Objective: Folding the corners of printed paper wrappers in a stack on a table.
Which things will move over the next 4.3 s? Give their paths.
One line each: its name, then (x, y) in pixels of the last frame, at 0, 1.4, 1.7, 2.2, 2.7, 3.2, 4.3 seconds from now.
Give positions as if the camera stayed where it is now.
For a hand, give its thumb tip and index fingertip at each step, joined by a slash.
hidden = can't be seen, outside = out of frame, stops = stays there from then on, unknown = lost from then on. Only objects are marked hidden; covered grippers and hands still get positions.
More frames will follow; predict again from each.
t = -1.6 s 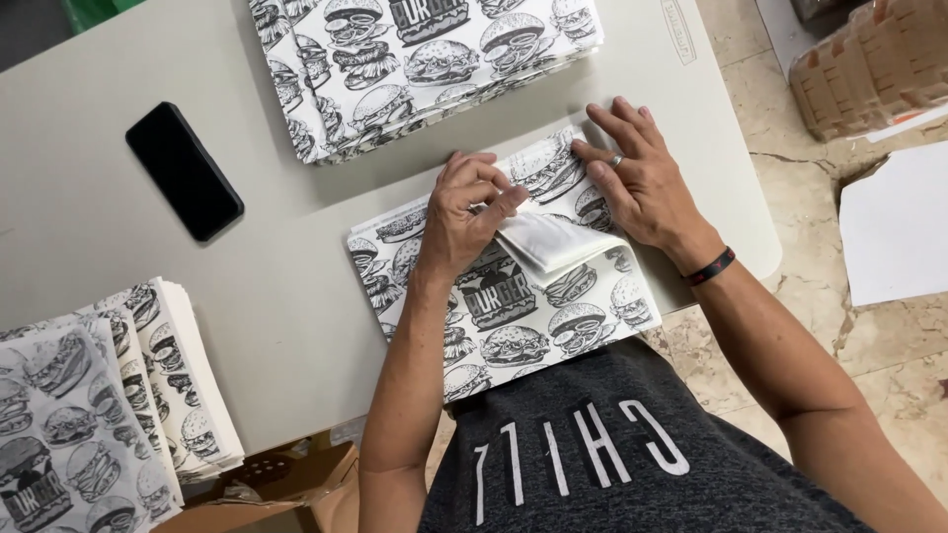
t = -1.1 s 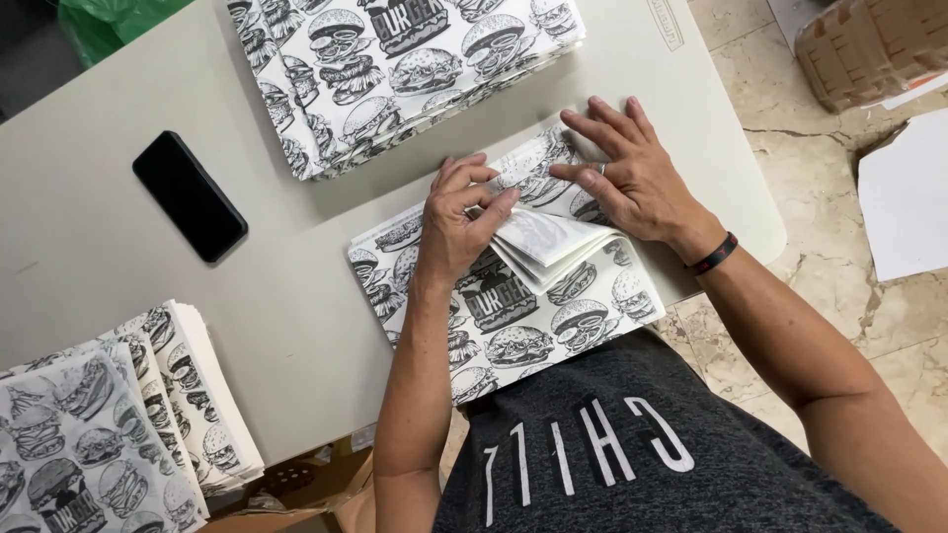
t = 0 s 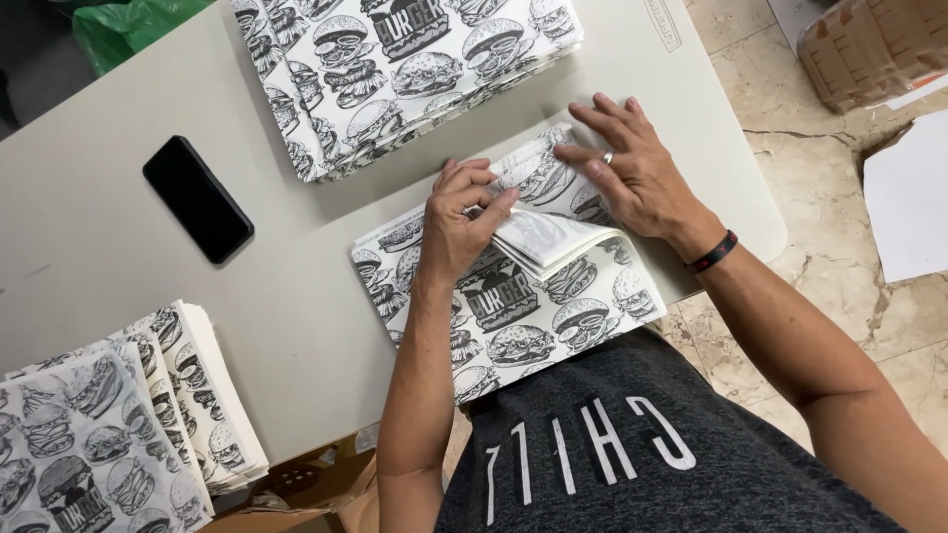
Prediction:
stack of burger-print paper wrappers: (510, 266) (510, 266) (508, 267) (507, 267) (506, 266) (507, 267) (534, 261)
left hand: (515, 198)/(504, 212) (514, 190)/(503, 216) (512, 188)/(501, 192) (516, 187)/(499, 220) (508, 182)/(495, 214) (508, 185)/(489, 215) (560, 170)/(544, 182)
right hand: (589, 168)/(555, 156) (581, 168)/(553, 160) (594, 156)/(566, 136) (576, 167)/(554, 159) (580, 163)/(559, 143) (591, 163)/(561, 140) (658, 173)/(638, 184)

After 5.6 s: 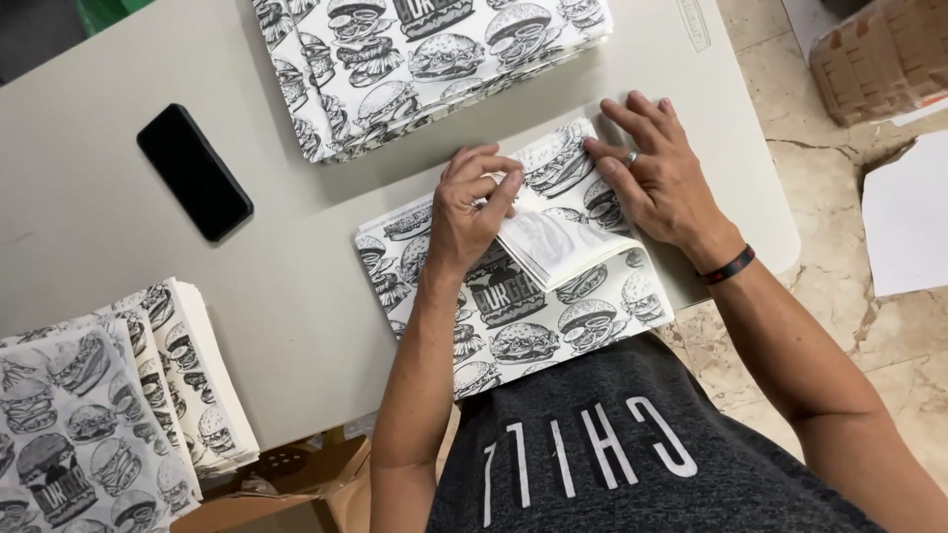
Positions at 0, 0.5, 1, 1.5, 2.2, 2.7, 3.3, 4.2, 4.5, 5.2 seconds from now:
left hand: (518, 180)/(514, 214) (522, 182)/(513, 207) (519, 179)/(514, 217) (517, 178)/(505, 182) (516, 177)/(508, 208) (517, 172)/(509, 210) (507, 171)/(506, 192) (513, 179)/(508, 191) (516, 179)/(508, 194) (516, 175)/(505, 211)
right hand: (605, 164)/(584, 143) (610, 174)/(569, 160) (606, 167)/(578, 153) (626, 158)/(591, 144) (620, 161)/(596, 126) (592, 182)/(591, 187) (615, 160)/(601, 135) (616, 165)/(587, 138) (617, 165)/(588, 136) (597, 180)/(565, 161)

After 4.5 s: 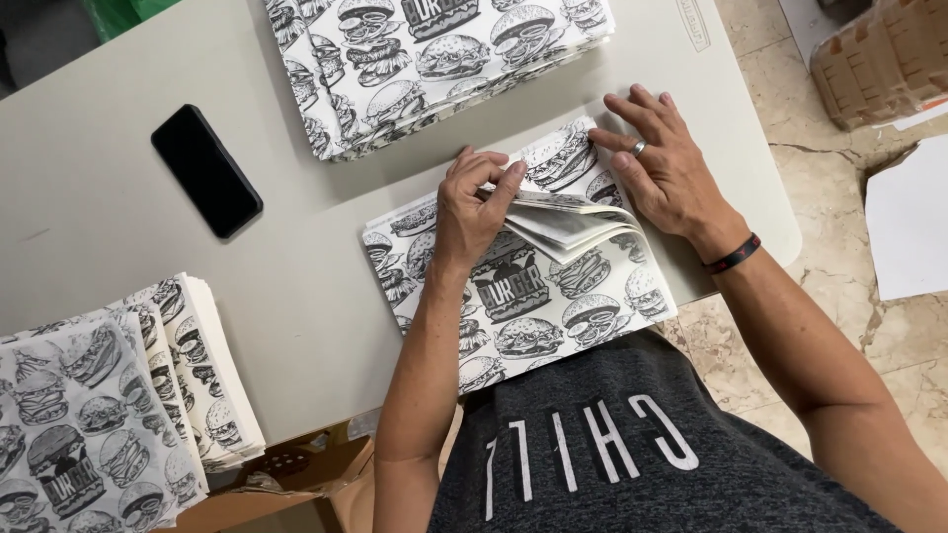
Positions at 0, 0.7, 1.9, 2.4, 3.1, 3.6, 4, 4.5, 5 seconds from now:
left hand: (520, 173)/(512, 189) (520, 169)/(509, 206) (518, 171)/(508, 173) (518, 171)/(512, 204) (534, 177)/(526, 173) (534, 182)/(534, 158) (540, 187)/(543, 158) (542, 186)/(544, 179) (544, 197)/(540, 199)
right hand: (619, 159)/(590, 132) (599, 174)/(568, 157) (626, 154)/(590, 136) (601, 173)/(569, 156) (593, 176)/(597, 179) (582, 174)/(597, 178) (576, 183)/(597, 188) (576, 187)/(589, 175) (588, 184)/(585, 139)

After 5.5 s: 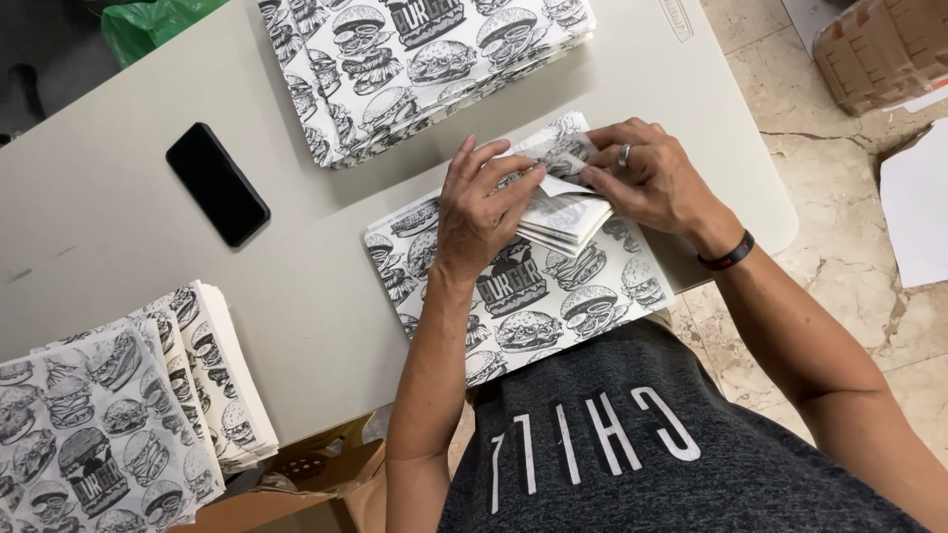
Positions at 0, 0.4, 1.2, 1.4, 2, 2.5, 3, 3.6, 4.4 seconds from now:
left hand: (533, 181)/(542, 171) (534, 193)/(535, 188) (512, 170)/(505, 134) (493, 165)/(517, 174) (523, 183)/(504, 204) (523, 182)/(503, 205) (524, 185)/(503, 196) (530, 188)/(519, 185) (527, 180)/(510, 201)
right hand: (587, 173)/(589, 169) (583, 180)/(584, 170) (585, 227)/(565, 194) (609, 235)/(566, 175) (581, 164)/(559, 134) (584, 157)/(571, 139) (599, 147)/(577, 118) (587, 179)/(584, 170) (589, 165)/(576, 142)

